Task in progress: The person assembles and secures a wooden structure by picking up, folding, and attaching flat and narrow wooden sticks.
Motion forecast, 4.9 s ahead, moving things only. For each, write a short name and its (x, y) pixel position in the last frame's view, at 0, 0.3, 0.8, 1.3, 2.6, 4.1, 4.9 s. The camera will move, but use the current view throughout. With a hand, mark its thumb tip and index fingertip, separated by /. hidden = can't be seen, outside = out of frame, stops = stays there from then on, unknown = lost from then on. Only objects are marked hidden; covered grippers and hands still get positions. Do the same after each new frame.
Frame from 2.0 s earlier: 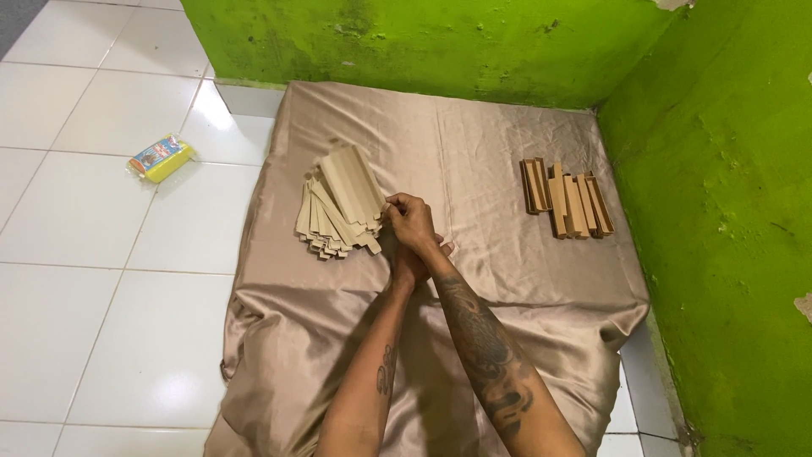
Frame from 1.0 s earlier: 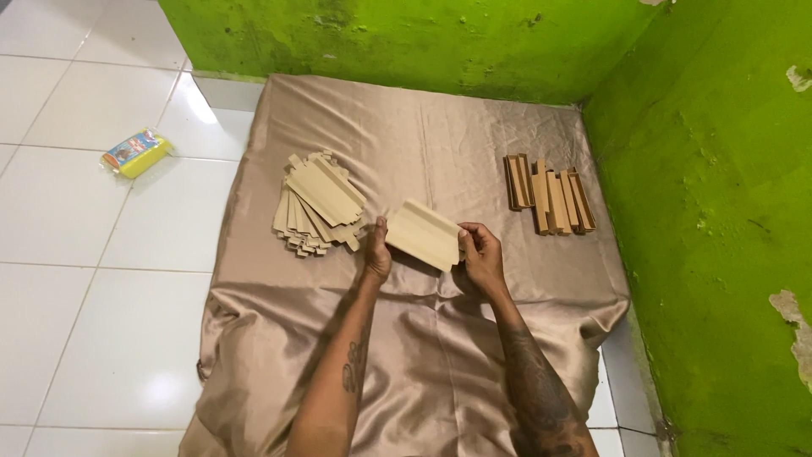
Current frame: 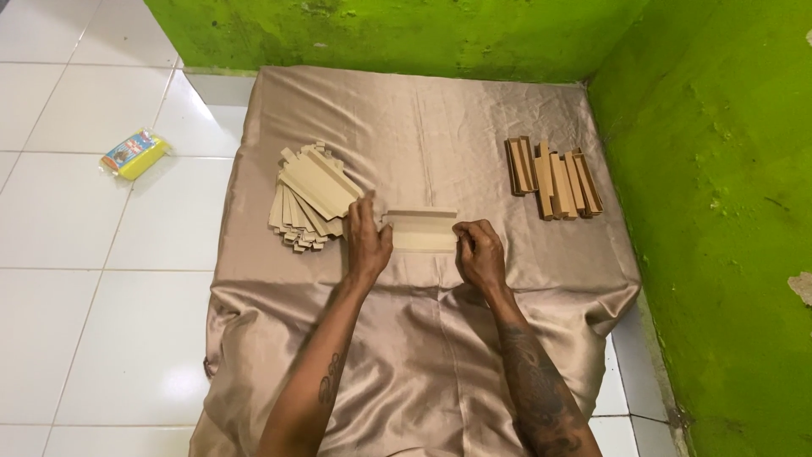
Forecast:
tan cardboard box blank: (422, 231) (415, 228) (415, 227) (414, 229) (417, 226) (408, 222) (408, 220)
left hand: (384, 228)/(373, 194) (411, 264)/(401, 243) (395, 237)/(396, 228) (393, 243)/(397, 241) (389, 238)/(383, 233) (418, 261)/(388, 236) (422, 259)/(409, 234)
right hand: (463, 234)/(454, 230) (437, 254)/(445, 228) (442, 242)/(447, 245) (436, 246)/(430, 244) (442, 245)/(449, 243) (433, 256)/(433, 237) (441, 250)/(439, 225)

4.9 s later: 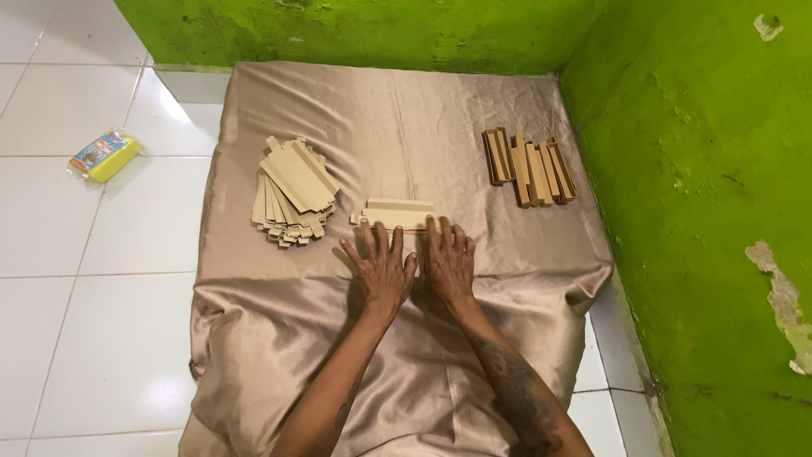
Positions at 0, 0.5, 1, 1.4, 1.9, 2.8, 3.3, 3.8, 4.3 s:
tan cardboard box blank: (398, 217) (398, 219) (398, 221) (399, 227) (403, 222) (399, 234) stops
left hand: (414, 256)/(400, 231) (411, 259)/(404, 232) (416, 260)/(404, 246) (416, 251)/(398, 247) (401, 243)/(404, 249) (380, 245)/(380, 244) (386, 266)/(386, 250) (392, 262)/(381, 246) (403, 254)/(381, 252)
right hand: (433, 246)/(430, 221) (419, 254)/(413, 234) (415, 237)/(428, 220) (419, 238)/(425, 236) (407, 258)/(412, 233) (419, 234)/(423, 231) (401, 256)/(393, 248) (433, 253)/(429, 236) (432, 240)/(437, 223)

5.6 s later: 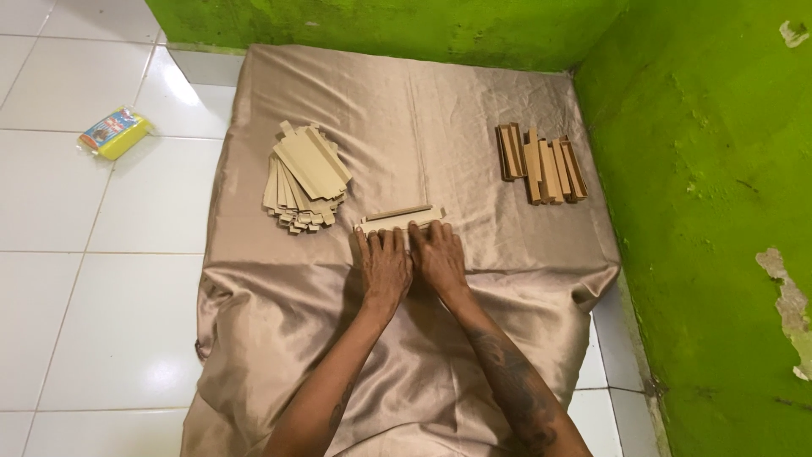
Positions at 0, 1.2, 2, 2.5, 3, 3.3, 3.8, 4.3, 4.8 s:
left hand: (407, 255)/(396, 231) (418, 257)/(402, 231) (385, 246)/(385, 232) (383, 236)/(380, 239) (378, 236)/(375, 232) (379, 236)/(369, 222) (400, 240)/(374, 225) (374, 236)/(372, 225) (371, 235)/(366, 216)
right hand: (411, 253)/(412, 229) (426, 242)/(432, 227) (421, 232)/(417, 229) (416, 239)/(414, 235) (419, 235)/(423, 231) (415, 239)/(444, 218) (413, 236)/(439, 212) (419, 242)/(442, 216) (429, 239)/(429, 207)

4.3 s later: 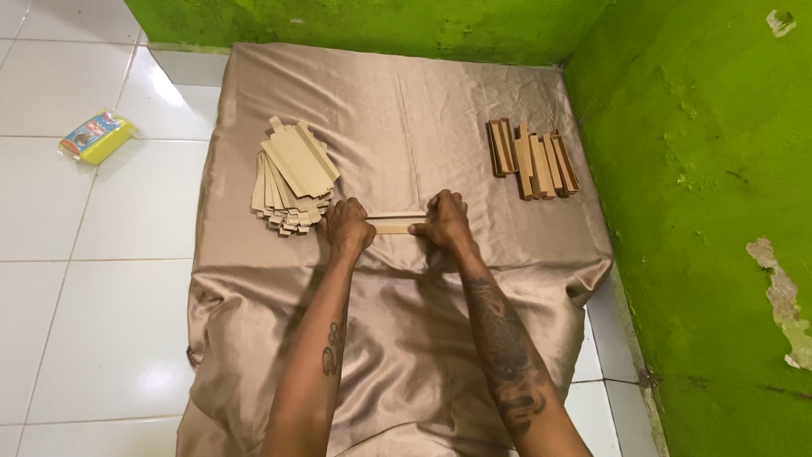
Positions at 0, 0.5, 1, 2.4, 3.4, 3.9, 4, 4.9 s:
tan cardboard box blank: (395, 223) (393, 222) (393, 221) (382, 233) (390, 241) (390, 243) (391, 243) (400, 230)
left hand: (365, 230)/(363, 219) (362, 230)/(356, 211) (367, 231)/(373, 229) (388, 256)/(378, 234) (373, 231)/(374, 230) (373, 255)/(378, 244) (385, 273)/(381, 241) (404, 247)/(382, 231)
right hand: (410, 235)/(433, 208) (420, 232)/(419, 200) (416, 236)/(414, 221) (405, 234)/(405, 222) (403, 242)/(408, 238) (407, 252)/(410, 249) (407, 267)/(407, 249) (415, 253)/(422, 216)

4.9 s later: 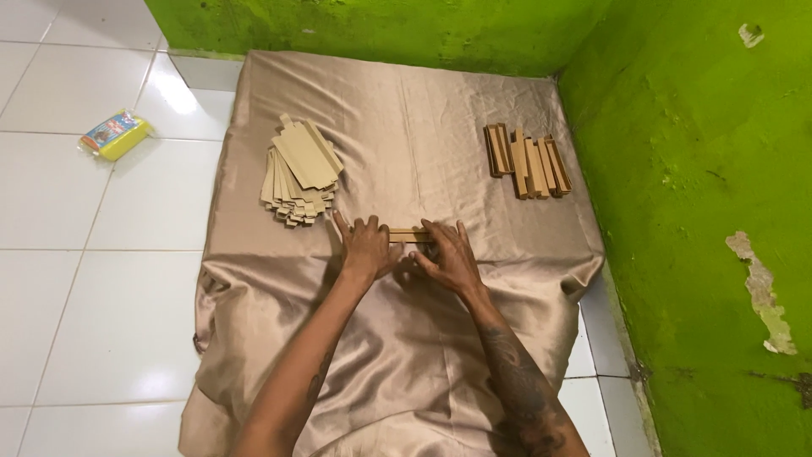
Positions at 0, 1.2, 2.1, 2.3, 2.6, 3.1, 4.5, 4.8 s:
tan cardboard box blank: (400, 235) (399, 243) (400, 251) (399, 251) (403, 250) (399, 252) stops
left hand: (404, 251)/(383, 236) (397, 254)/(400, 231) (397, 258)/(399, 237) (396, 259)/(396, 234) (403, 259)/(390, 241) (395, 265)/(396, 227) (388, 243)/(384, 223) (387, 245)/(383, 210)
right hand: (414, 257)/(421, 221) (406, 235)/(410, 217) (408, 238)/(406, 223) (407, 237)/(412, 214) (398, 239)/(416, 212) (410, 237)/(402, 215) stops

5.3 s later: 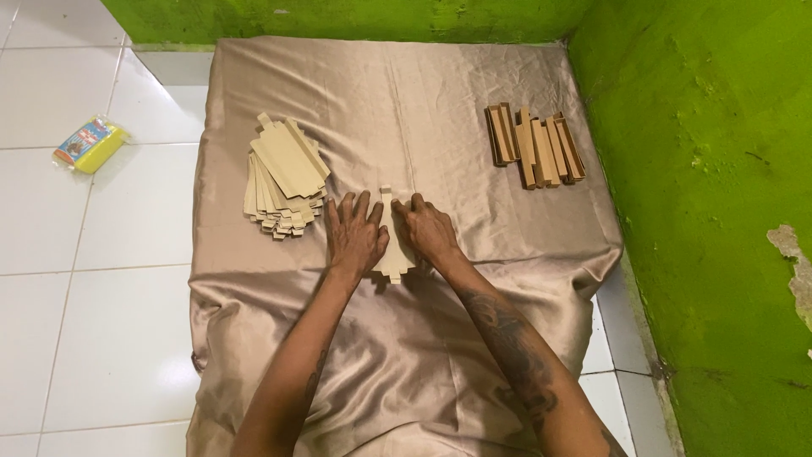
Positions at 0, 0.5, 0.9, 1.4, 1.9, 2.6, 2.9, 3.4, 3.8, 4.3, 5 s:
tan cardboard box blank: (392, 236) (389, 234) (388, 225) (391, 222) (392, 222) (393, 221) (393, 217) (393, 219) (395, 225) (395, 228) (398, 231)
left hand: (383, 232)/(379, 208) (380, 231)/(378, 206) (380, 276)/(384, 247) (377, 255)/(382, 247) (382, 252)/(384, 241) (385, 252)/(388, 227) (386, 248)/(388, 225) (391, 252)/(388, 227) (394, 256)/(385, 210) (393, 266)/(376, 201) (395, 266)/(386, 202)
right hand: (408, 222)/(391, 204) (399, 233)/(401, 195) (406, 262)/(398, 240) (406, 254)/(402, 246) (404, 256)/(401, 248) (408, 271)/(403, 247) (395, 252)/(399, 244) (398, 243)/(403, 231) (400, 222)/(403, 203) (396, 201)/(392, 190) (404, 205)/(400, 205)

